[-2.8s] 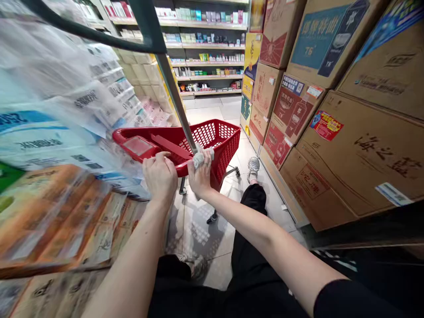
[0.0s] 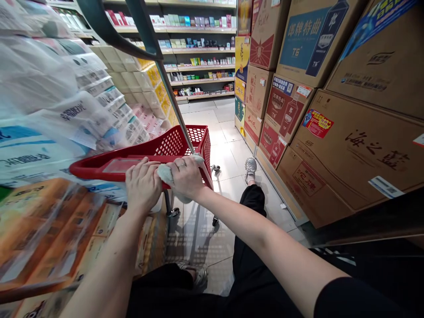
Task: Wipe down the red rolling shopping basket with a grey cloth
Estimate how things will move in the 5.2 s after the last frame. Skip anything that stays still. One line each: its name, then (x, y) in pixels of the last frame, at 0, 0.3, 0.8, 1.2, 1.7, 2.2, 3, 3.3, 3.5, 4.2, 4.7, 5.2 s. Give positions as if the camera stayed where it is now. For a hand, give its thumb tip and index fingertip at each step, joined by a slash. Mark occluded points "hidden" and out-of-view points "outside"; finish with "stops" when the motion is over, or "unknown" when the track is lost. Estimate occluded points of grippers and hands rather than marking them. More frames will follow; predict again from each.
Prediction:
red rolling shopping basket: (166, 157) (168, 157) (168, 158) (168, 157) (166, 156) (168, 155) (168, 154) (169, 153) (170, 151) (178, 156) stops
grey cloth: (170, 174) (181, 173) (182, 168) (183, 164) (184, 158) (180, 160) (204, 178) (191, 152) (200, 156) (219, 163) (207, 145) (210, 150)
left hand: (158, 173)/(163, 168) (162, 174)/(167, 170) (163, 173)/(169, 171) (167, 171)/(172, 168) (169, 170)/(173, 167) (169, 170)/(173, 166) (173, 168)/(173, 157) (173, 167)/(171, 154) (174, 167)/(171, 152) (154, 158)/(147, 150) (158, 157)/(150, 150) (160, 156)/(153, 150)
right hand: (165, 176)/(168, 167) (181, 180)/(174, 173) unknown

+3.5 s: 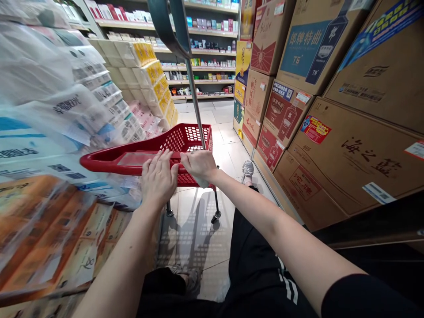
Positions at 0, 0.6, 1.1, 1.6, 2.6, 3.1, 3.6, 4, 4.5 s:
red rolling shopping basket: (172, 150) (179, 156) (177, 156) (178, 155) (179, 158) (178, 159) (176, 159) stops
grey cloth: (202, 156) (221, 165) (210, 146) (212, 151) (217, 160) (227, 154) (221, 156) (226, 155) (213, 155)
left hand: (176, 167)/(173, 152) (155, 157)/(147, 148) (159, 156)/(151, 149) (161, 155)/(153, 149) (170, 155)/(165, 151) (172, 158)/(167, 168) (172, 156)/(166, 168) (172, 156)/(166, 169) (168, 156)/(164, 171)
right hand: (181, 155)/(188, 161) (203, 141)/(206, 153) (196, 150)/(197, 147) unknown

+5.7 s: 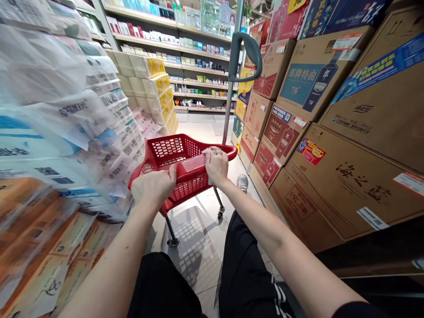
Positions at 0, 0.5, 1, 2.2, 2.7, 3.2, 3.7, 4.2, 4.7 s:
grey cloth: (210, 155) (198, 168) (222, 167) (218, 172) (205, 174) (175, 167) (221, 171) (198, 155) (204, 156)
left hand: (175, 168)/(167, 181) (176, 167)/(168, 179) (174, 167)/(166, 180) (166, 170)/(159, 183) (170, 170)/(162, 176) (170, 170)/(162, 171) (171, 169)/(163, 170) (171, 168)/(164, 173) (161, 170)/(156, 183)
right hand: (207, 152)/(205, 152) (187, 157)/(188, 158) (216, 145)/(218, 154) (208, 149)/(211, 155) (178, 156)/(185, 162) (170, 161)/(179, 168) (213, 146)/(214, 154) (192, 170)/(190, 160) (193, 172)/(196, 159)

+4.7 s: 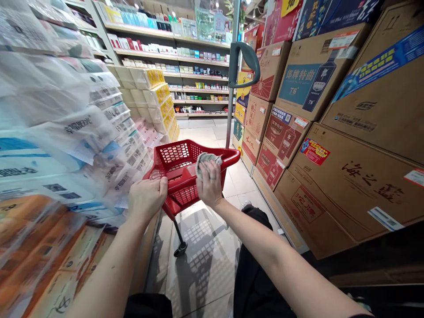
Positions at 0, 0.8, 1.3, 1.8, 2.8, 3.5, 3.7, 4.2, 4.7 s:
grey cloth: (207, 163) (219, 174) (207, 178) (208, 181) (238, 152) (235, 161) (226, 163) (224, 170) (195, 160)
left hand: (165, 180)/(160, 193) (170, 180)/(167, 192) (166, 181)/(164, 188) (163, 185)/(163, 183) (163, 183)/(164, 188) (166, 183)/(165, 189) (163, 183)/(163, 189) (164, 183)/(164, 190) (170, 181)/(169, 187)
right hand: (197, 180)/(199, 166) (216, 155)/(218, 156) (196, 160)/(200, 166) (199, 162)/(201, 165) (240, 143)/(239, 142) (235, 150)/(233, 150) (231, 155)/(229, 154) (220, 152)/(219, 157) (185, 173)/(184, 170)

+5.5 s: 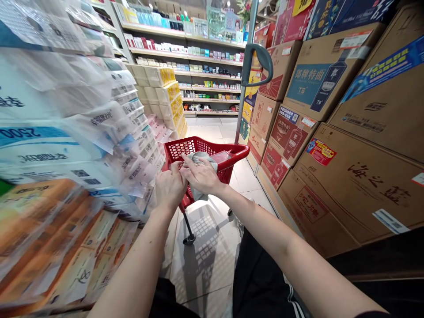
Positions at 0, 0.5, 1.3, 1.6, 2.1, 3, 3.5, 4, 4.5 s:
red rolling shopping basket: (197, 170) (200, 167) (202, 163) (202, 163) (202, 165) (208, 164) (209, 163) (204, 162) (206, 161)
grey cloth: (202, 168) (209, 169) (202, 177) (202, 181) (194, 178) (206, 184) (212, 178) (208, 179) (219, 175)
left hand: (185, 172)/(179, 164) (187, 168)/(183, 159) (194, 170)/(199, 161) (202, 165)/(191, 172) (194, 184)/(193, 174) (205, 177)/(201, 177) (212, 174)/(208, 175) (203, 171)/(206, 175) (214, 181)/(218, 173)
right hand: (180, 173)/(177, 160) (212, 160)/(205, 158) (217, 145)/(218, 157) (216, 142)/(217, 154) (220, 146)/(219, 155) (232, 145)/(231, 151) (222, 150)/(226, 153) (230, 149)/(231, 154) (234, 148)/(235, 145)

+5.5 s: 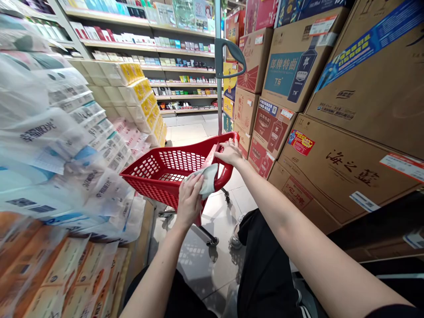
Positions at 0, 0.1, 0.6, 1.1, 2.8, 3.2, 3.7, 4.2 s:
red rolling shopping basket: (182, 174) (182, 173) (183, 175) (188, 175) (185, 177) (184, 171) (179, 169) (175, 169)
grey cloth: (207, 180) (190, 190) (181, 196) (192, 174) hidden (220, 167) (218, 152) (211, 155)
left hand: (199, 193)/(202, 177) (183, 194)/(185, 180) (188, 199)/(189, 193) (188, 170)/(188, 160) unknown
right hand: (215, 153)/(220, 144) (216, 153)/(220, 144) (217, 153)/(221, 144) (219, 153)/(223, 145) (226, 144)/(236, 138) (230, 139)/(234, 135) (226, 139)/(229, 135) (225, 138)/(228, 136)

